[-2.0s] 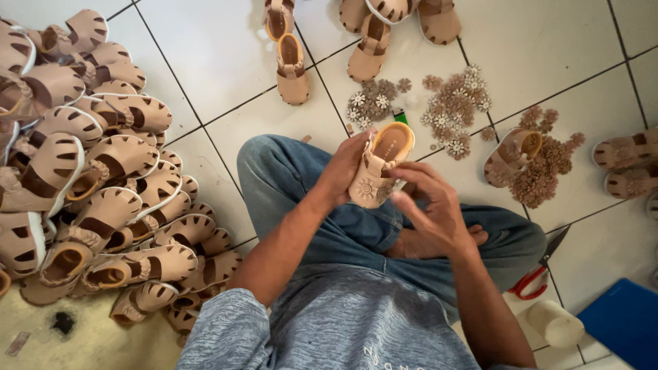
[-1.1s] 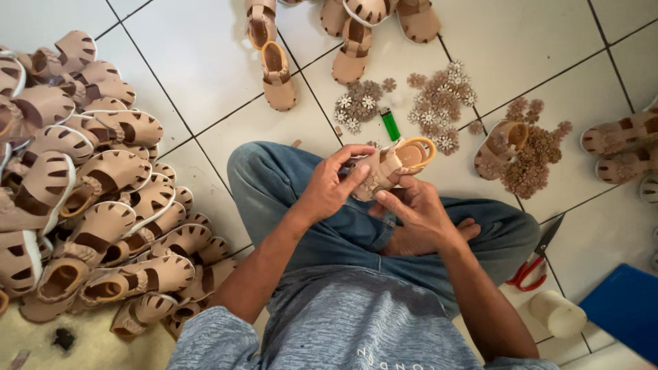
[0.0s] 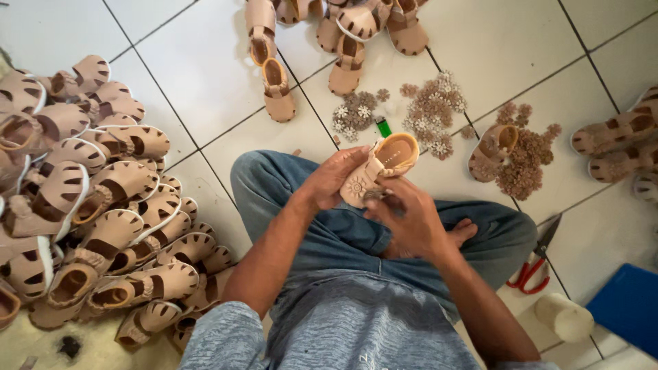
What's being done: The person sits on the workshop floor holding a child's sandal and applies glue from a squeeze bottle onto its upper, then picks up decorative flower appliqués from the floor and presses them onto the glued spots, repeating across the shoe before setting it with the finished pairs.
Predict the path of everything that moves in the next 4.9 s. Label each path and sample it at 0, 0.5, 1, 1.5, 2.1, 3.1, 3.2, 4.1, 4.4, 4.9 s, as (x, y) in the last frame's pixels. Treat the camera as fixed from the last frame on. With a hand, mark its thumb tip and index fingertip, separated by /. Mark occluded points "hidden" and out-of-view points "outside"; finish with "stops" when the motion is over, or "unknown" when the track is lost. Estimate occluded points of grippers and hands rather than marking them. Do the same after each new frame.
tan child's sandal with flowers: (377, 170) (372, 152) (372, 151) (351, 132) (332, 119) (345, 130) (344, 131) (346, 132) stops
white glue squeeze bottle: (391, 109) (391, 109) (391, 109) (391, 109) (399, 106) (435, 180) (431, 181) (428, 184) (435, 186) (432, 188)
left hand: (362, 145)/(382, 160) (345, 136)/(369, 141) (347, 137)/(372, 140) (325, 140)/(346, 129) (314, 133)/(324, 114) (342, 156)/(330, 125) (342, 158)/(329, 123) (344, 160)/(333, 124) stops
right hand: (373, 205)/(377, 181) (388, 181)/(391, 173) (400, 179)/(403, 170) (420, 163)/(424, 158) (386, 106)/(403, 92) (438, 186)/(448, 172) (434, 185)/(444, 172) (430, 188)/(442, 177) (438, 191)/(448, 179) (435, 192)/(444, 180)

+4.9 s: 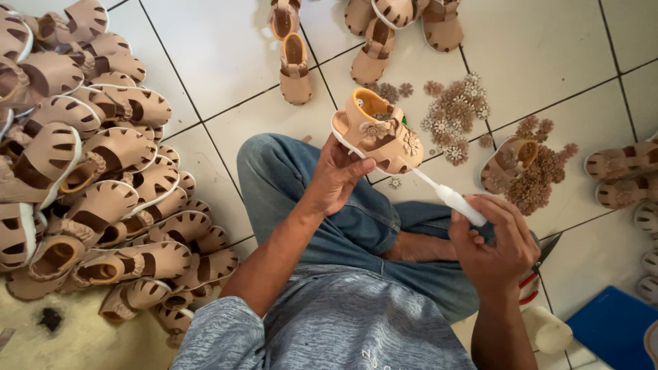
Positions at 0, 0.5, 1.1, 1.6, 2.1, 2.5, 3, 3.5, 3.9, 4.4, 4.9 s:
tan child's sandal with flowers: (377, 133) (379, 135) (379, 134) (380, 134) (379, 134) (352, 122) (333, 117) (364, 129) (382, 135) stops
tan child's sandal with flowers: (508, 164) (508, 164) (508, 164) (508, 164) (508, 164) (508, 164) (508, 164) (508, 164) (508, 163) (471, 149) (472, 150)
white glue squeeze bottle: (458, 203) (459, 202) (460, 207) (461, 209) (457, 204) (473, 144) (420, 106) stops
left hand: (371, 163)/(362, 120) (373, 165)/(364, 122) (374, 164)/(364, 122) (374, 165)/(365, 122) (373, 163)/(364, 126) (346, 147)/(337, 117) (327, 141)/(320, 113) (357, 151)/(352, 117) (374, 157)/(373, 126) (370, 157)/(369, 127) (373, 157)/(375, 129)
right hand: (461, 208)/(473, 199) (461, 208)/(476, 202) (461, 213)/(476, 202) (463, 213)/(477, 204) (459, 211)/(473, 201) (465, 161)/(471, 150) (414, 106)/(425, 99) (499, 156)/(504, 155) (510, 171)/(520, 168) (482, 155)/(496, 146) (520, 159)/(527, 162)

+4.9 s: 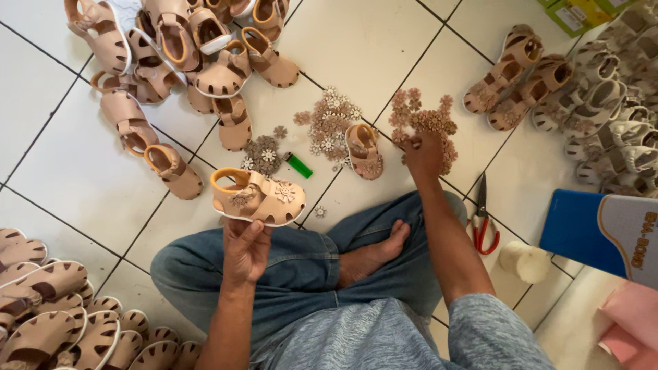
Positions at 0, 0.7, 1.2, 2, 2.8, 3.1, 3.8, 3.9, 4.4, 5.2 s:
tan child's sandal with flowers: (258, 198) (286, 189) (284, 193) (281, 195) (283, 201) (284, 201) (283, 203) (283, 203) (291, 207) (304, 221)
brown flower appliqué: (413, 142) (390, 165) (322, 211) (322, 226) (313, 213) (314, 211) (315, 208) (315, 208) (299, 232) hidden
left hand: (259, 222)/(251, 196) (287, 215)/(273, 183) (288, 220)/(271, 187) (288, 223)/(266, 191) (291, 229)/(267, 191) (293, 228)/(267, 190) (294, 229)/(269, 191) (294, 229)/(270, 191) (271, 219)/(284, 195) (274, 213)/(309, 207)
right hand: (405, 138)/(412, 137) (396, 170)/(391, 167) (330, 212)/(330, 209) (330, 225)/(337, 218) (319, 209)/(324, 210) (321, 209)/(326, 211) (321, 208)/(329, 211) (319, 208)/(327, 212) (332, 220)/(334, 206) (288, 250)/(287, 230)

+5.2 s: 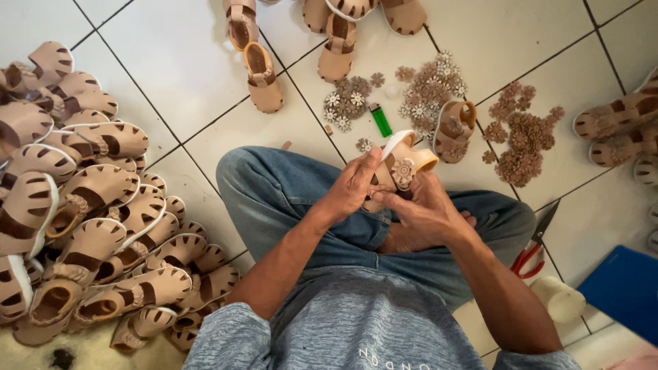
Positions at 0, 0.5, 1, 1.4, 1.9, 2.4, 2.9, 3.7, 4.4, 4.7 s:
tan child's sandal with flowers: (398, 170) (400, 171) (395, 158) (397, 158) (399, 160) (405, 167) (379, 159) (382, 153) (373, 154) (362, 153)
left hand: (373, 149)/(399, 159) (380, 152)/(397, 164) (365, 143)/(393, 150) (365, 141)/(391, 146) (368, 141)/(397, 150) (378, 150)/(393, 147) (343, 133)/(392, 141) (374, 142)/(384, 137) (349, 142)/(373, 145) (338, 128)/(364, 144)
right hand: (376, 191)/(377, 171) (382, 195)/(381, 187) (428, 184)/(434, 167) (398, 191)/(402, 178) (426, 179)/(438, 162) (384, 195)/(383, 172) (425, 182)/(427, 152) (396, 162)/(399, 149) (431, 143)/(482, 124) (438, 166)/(463, 132)

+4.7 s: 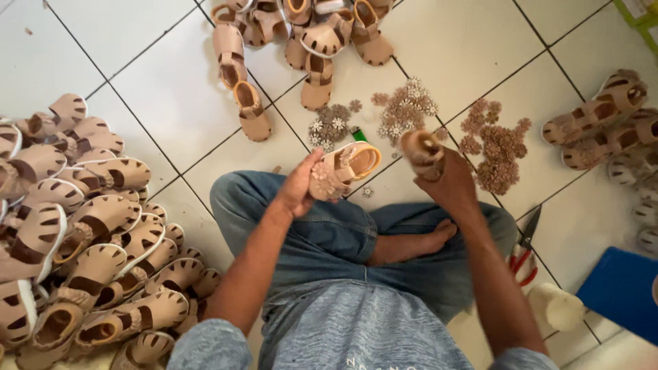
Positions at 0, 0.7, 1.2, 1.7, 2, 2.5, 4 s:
tan child's sandal with flowers: (342, 171) (330, 202) (334, 206) (355, 187) (513, 117) (568, 93) (554, 93)
tan child's sandal with flowers: (423, 154) (380, 197) (396, 188) (424, 189) (556, 69) (611, 57) (589, 66)
plain tan child's sandal: (252, 111) (252, 111) (252, 111) (252, 111) (252, 111) (252, 111) (350, 163)
left hand: (318, 150)/(344, 163) (325, 173)/(353, 175) (326, 176)/(354, 181) (338, 144)/(373, 169) (336, 130)/(367, 146) (318, 122)/(336, 125) (313, 137)/(348, 135)
right hand: (415, 178)/(434, 147) (401, 214)/(386, 171) (388, 248)/(382, 215) (403, 216)/(402, 201) (513, 99)/(531, 98) (586, 59)/(600, 61) (361, 187)/(358, 164)

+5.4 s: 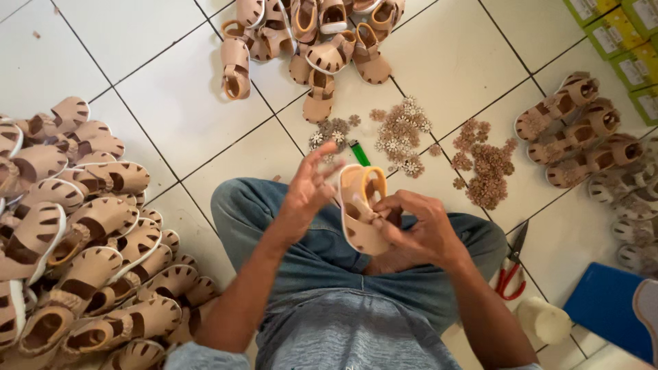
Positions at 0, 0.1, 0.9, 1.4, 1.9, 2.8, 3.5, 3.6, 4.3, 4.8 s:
plain tan child's sandal: (364, 209) (355, 204) (330, 192) (325, 178) (337, 156) (352, 157) stops
white glue squeeze bottle: (367, 133) (367, 133) (367, 133) (365, 132) (414, 182) (411, 219) (412, 223) (413, 224) (417, 223) (410, 223)
left hand: (331, 189)/(340, 162) (324, 179)/(350, 175) (297, 167)/(333, 167) (291, 147)/(326, 147) (301, 133)/(341, 132) (312, 143)/(342, 135) (313, 146)/(344, 138) (314, 145)/(344, 138) (315, 146)/(344, 140) (317, 147)/(348, 142)
right hand: (378, 221)/(377, 206) (370, 214)/(371, 201) (364, 155)/(383, 137) (352, 123)/(365, 116) (411, 183)/(411, 175) (404, 222)/(411, 209) stops

